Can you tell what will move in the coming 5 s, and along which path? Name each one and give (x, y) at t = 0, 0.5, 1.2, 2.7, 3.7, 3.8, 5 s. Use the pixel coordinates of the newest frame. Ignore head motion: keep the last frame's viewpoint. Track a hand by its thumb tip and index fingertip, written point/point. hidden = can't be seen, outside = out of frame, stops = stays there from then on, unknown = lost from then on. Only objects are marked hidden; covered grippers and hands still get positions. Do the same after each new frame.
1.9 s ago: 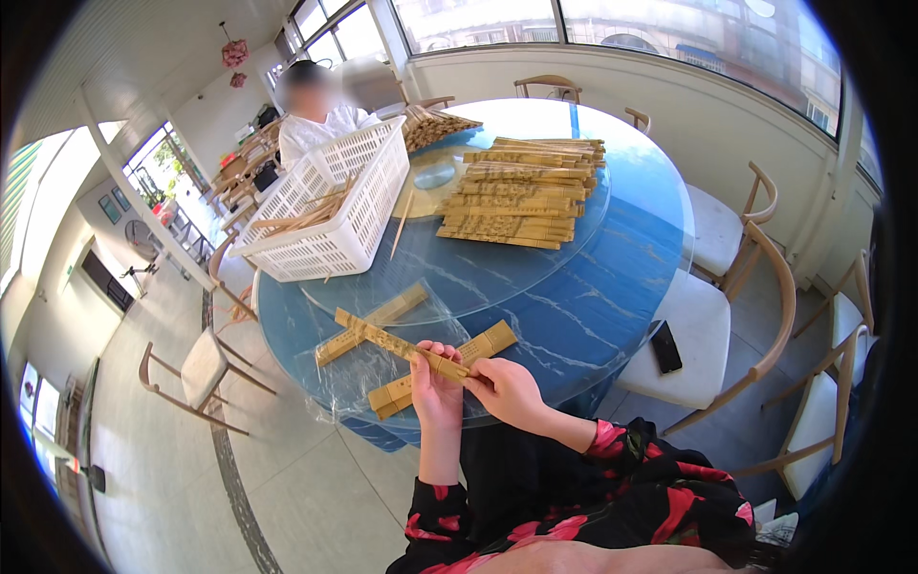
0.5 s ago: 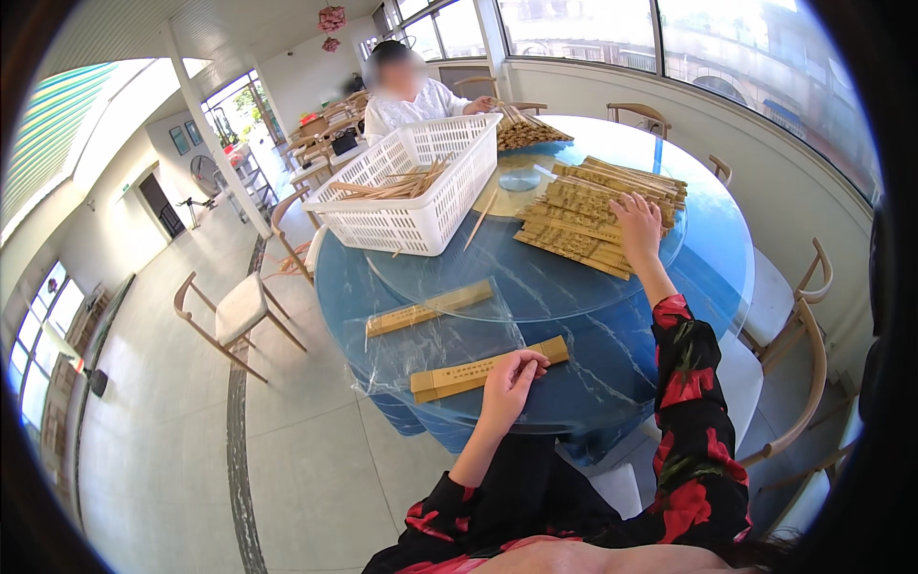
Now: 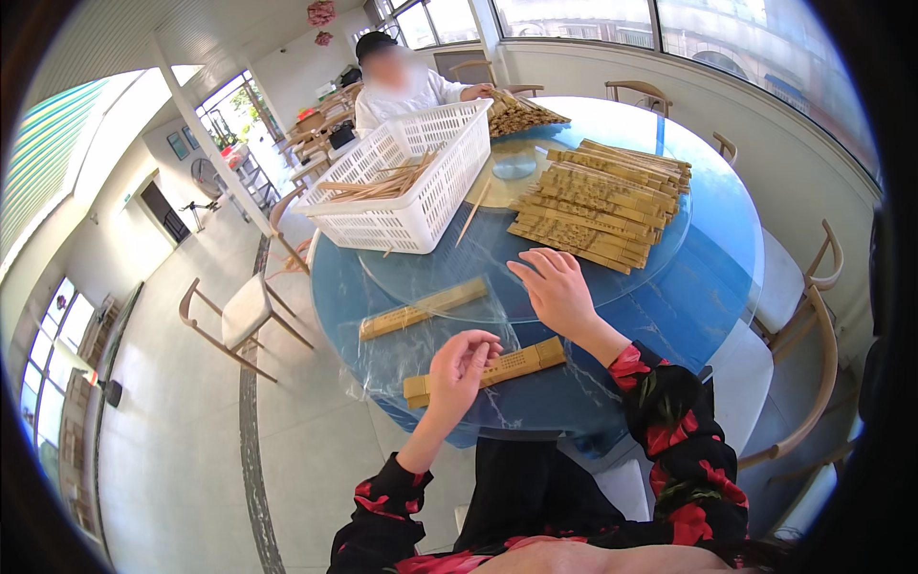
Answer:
printed brown paper chopstick sleeve: (488, 370) (488, 370) (488, 370) (488, 370) (487, 374) (486, 373) (453, 328)
wooden chopstick: hidden hidden hidden (450, 275) (568, 300) (568, 299) (553, 309)
left hand: (486, 345)/(494, 339) (397, 196)/(393, 198) (398, 210)/(400, 215) (407, 309)/(407, 309) (495, 381)/(487, 362) (496, 381)/(487, 363) (441, 329)/(435, 328)
right hand: (533, 283)/(515, 261) (523, 302)/(505, 280) (521, 308)/(508, 291) (531, 290)/(522, 282) (531, 305)/(531, 298) (531, 305)/(532, 298) (530, 309)/(542, 331)

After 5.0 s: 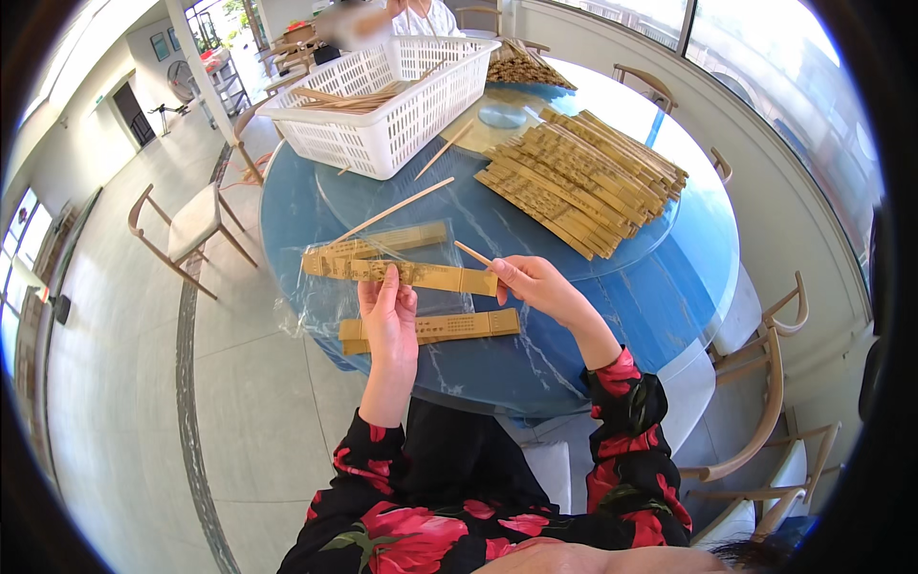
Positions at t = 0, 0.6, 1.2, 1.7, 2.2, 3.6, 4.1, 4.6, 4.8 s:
printed brown paper chopstick sleeve: (400, 271) (410, 302) (420, 306) (428, 253) (422, 270) stops
wooden chopstick: (509, 273) (498, 296) (491, 294) (509, 268) (508, 279) (514, 282) (522, 276) (569, 288) (568, 292)
left hand: (386, 270)/(380, 267) (457, 299)/(452, 296) (453, 301)/(451, 302) (473, 281)/(480, 252) (474, 292)/(479, 269) (478, 296)/(490, 274) (481, 296)/(488, 273) (478, 289)/(482, 265) (481, 293)/(487, 271)
right hand: (485, 267)/(494, 293) (482, 305)/(478, 312) (476, 301)/(477, 298) (490, 273)/(493, 272) (484, 281)/(491, 284) (485, 287)/(496, 293) (500, 272)/(499, 281) (533, 280)/(522, 291) (525, 287)/(517, 295)

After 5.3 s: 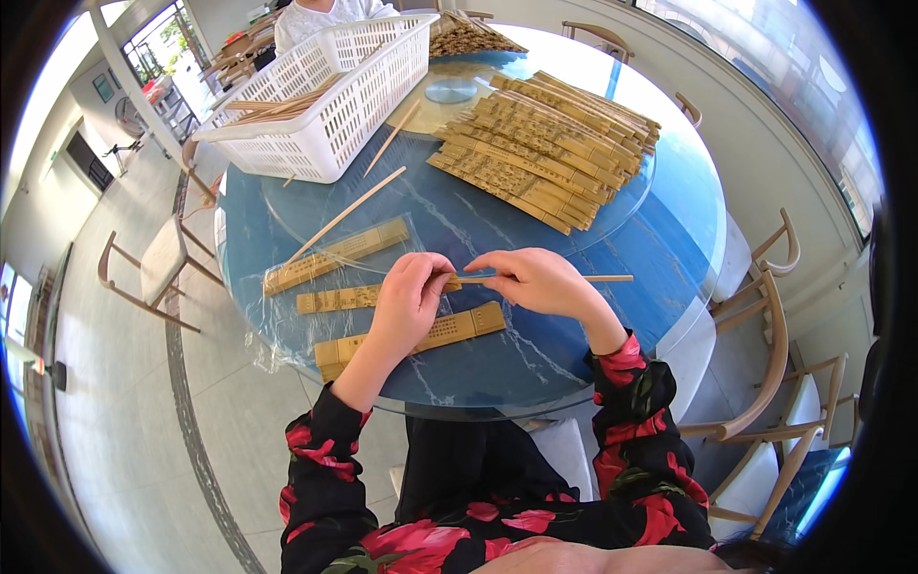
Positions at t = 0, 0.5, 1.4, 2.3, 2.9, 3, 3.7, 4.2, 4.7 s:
printed brown paper chopstick sleeve: (373, 296) (366, 268) (391, 246) (388, 241) (393, 233) (397, 231) (413, 231) (310, 279) (317, 282)
wooden chopstick: (542, 278) (535, 299) (490, 294) (482, 295) (478, 292) (477, 294) (473, 282) (421, 311) (435, 317)
left hand: (443, 279)/(444, 271) (445, 280)/(445, 275) (397, 265)/(403, 271) (411, 269)/(412, 275) (422, 275)/(414, 277) (419, 279)/(411, 278) (419, 270)/(420, 269) (331, 277)/(352, 279) (393, 302)/(417, 298)
right hand: (488, 284)/(473, 270) (478, 294)/(459, 277) (472, 286)/(444, 270) (461, 289)/(438, 274) (459, 291)/(437, 269) (456, 294)/(434, 271) (461, 272)/(440, 271) (441, 313)/(428, 325) (442, 320)/(440, 337)

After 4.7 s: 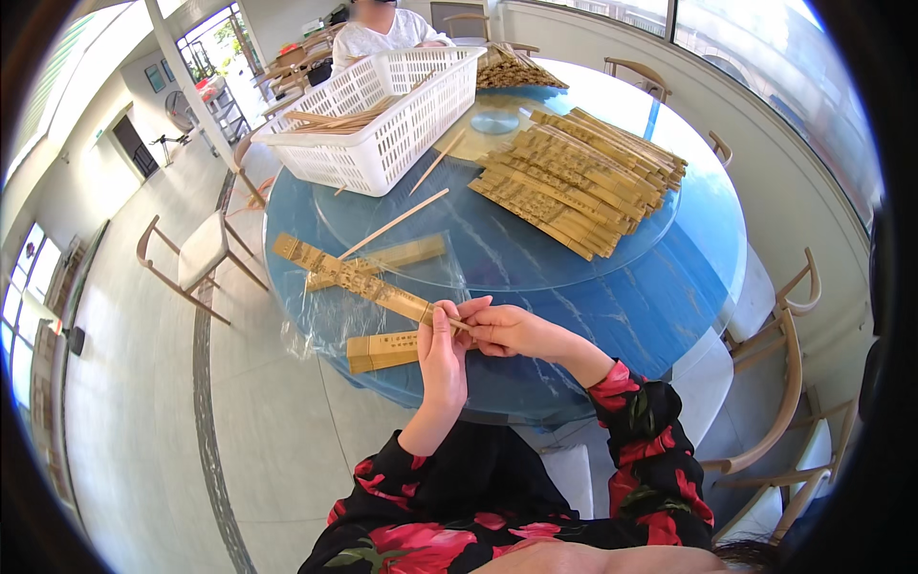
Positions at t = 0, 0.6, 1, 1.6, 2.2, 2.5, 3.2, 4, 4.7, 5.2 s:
printed brown paper chopstick sleeve: (359, 281) (361, 280) (380, 286) (384, 296) (384, 321) (385, 311) (372, 323) (358, 330) (373, 310) (335, 314)
wooden chopstick: (462, 326) (454, 329) (464, 316) (462, 314) (474, 302) (473, 289) hidden hidden hidden hidden
wooden chopstick: (392, 224) (392, 224) (392, 224) (392, 224) (392, 224) (392, 224) (395, 224) (512, 270) (502, 299) (453, 289)
left hand: (425, 307)/(447, 306) (377, 295)/(399, 283) (422, 310)/(438, 329) (409, 312)/(424, 326) (438, 317)/(451, 344) (436, 307)/(448, 336) (408, 310)/(419, 337) (387, 318)/(401, 342) (416, 314)/(431, 318) (349, 298)/(366, 292)
right hand: (468, 328)/(465, 345) (473, 337)/(485, 358) (470, 314)/(484, 338) (472, 315)/(463, 320) (481, 298)/(479, 320) (483, 267)/(486, 286) (403, 228)/(398, 226) (505, 276)/(494, 269) (474, 305)/(480, 292) (488, 290)/(491, 270)

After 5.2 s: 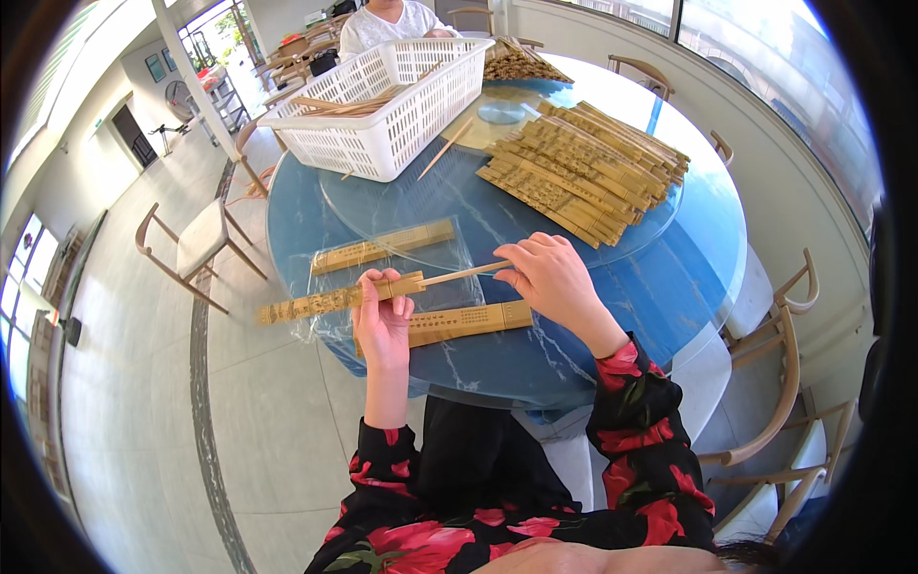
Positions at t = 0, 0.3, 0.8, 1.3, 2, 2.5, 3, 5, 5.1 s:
printed brown paper chopstick sleeve: (341, 298) (344, 292) (389, 288) (399, 281) (395, 288) (581, 172) (579, 168) hidden hidden
wooden chopstick: (465, 273) (453, 272) (466, 307) hidden hidden hidden hidden hidden hidden
left hand: (357, 281)/(375, 275) (363, 277)/(380, 276) (413, 284)/(428, 287) (421, 286)/(436, 292) (435, 288)/(454, 288) (445, 294)/(462, 283) (448, 295)/(461, 289) (346, 125)/(343, 127) (344, 122)/(341, 123)
right hand: (498, 275)/(501, 255) (515, 266)/(512, 263) (474, 315)/(465, 289) (476, 321)/(454, 281) (470, 309)/(455, 285) (627, 187)/(623, 190) (634, 191)/(651, 175) (509, 287)/(496, 271) (510, 284)/(497, 270)

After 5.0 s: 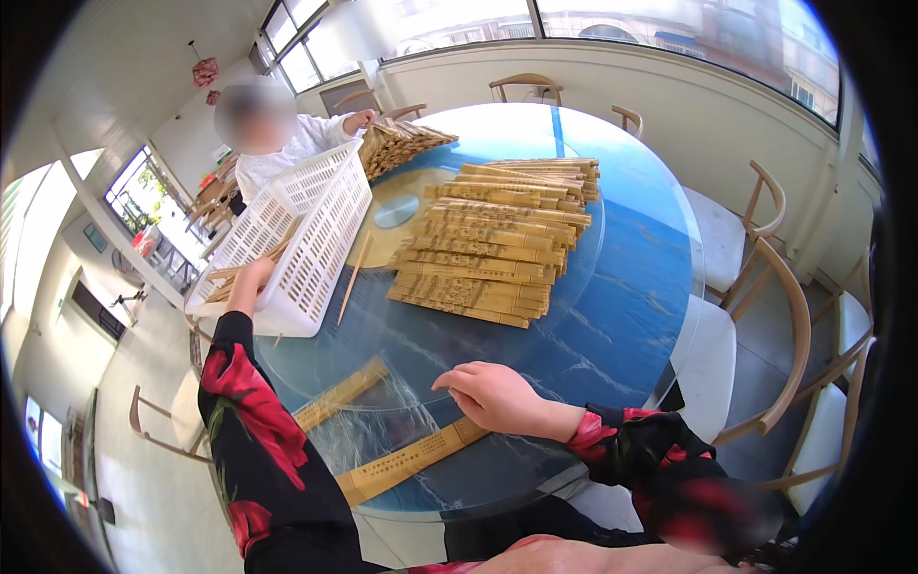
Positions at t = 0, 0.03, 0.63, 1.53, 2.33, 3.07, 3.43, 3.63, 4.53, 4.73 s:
pair of wooden chopsticks: hidden hidden (275, 284) (367, 352) stops
printed brown paper chopstick sleeve: (412, 458) (412, 458) (412, 458) (412, 458) (413, 447) (413, 446) (412, 446) (413, 446) (349, 440) (354, 447)
left hand: (274, 274)/(274, 276) (272, 271)/(270, 272) (246, 346)/(246, 344) (349, 400)/(337, 400) (406, 447)/(395, 433) (398, 447)/(391, 436) (397, 447)/(391, 436) (398, 447)/(391, 436) (361, 433)/(360, 435) (374, 426)/(369, 426)
right hand: (458, 396)/(440, 387) (459, 393)/(441, 385) (457, 367)/(445, 367) (464, 358)/(451, 356) (464, 428)/(458, 404) (455, 419)/(455, 406) (457, 424)/(456, 406) (456, 421)/(457, 406) (440, 373)/(440, 369) (433, 394)/(437, 410)

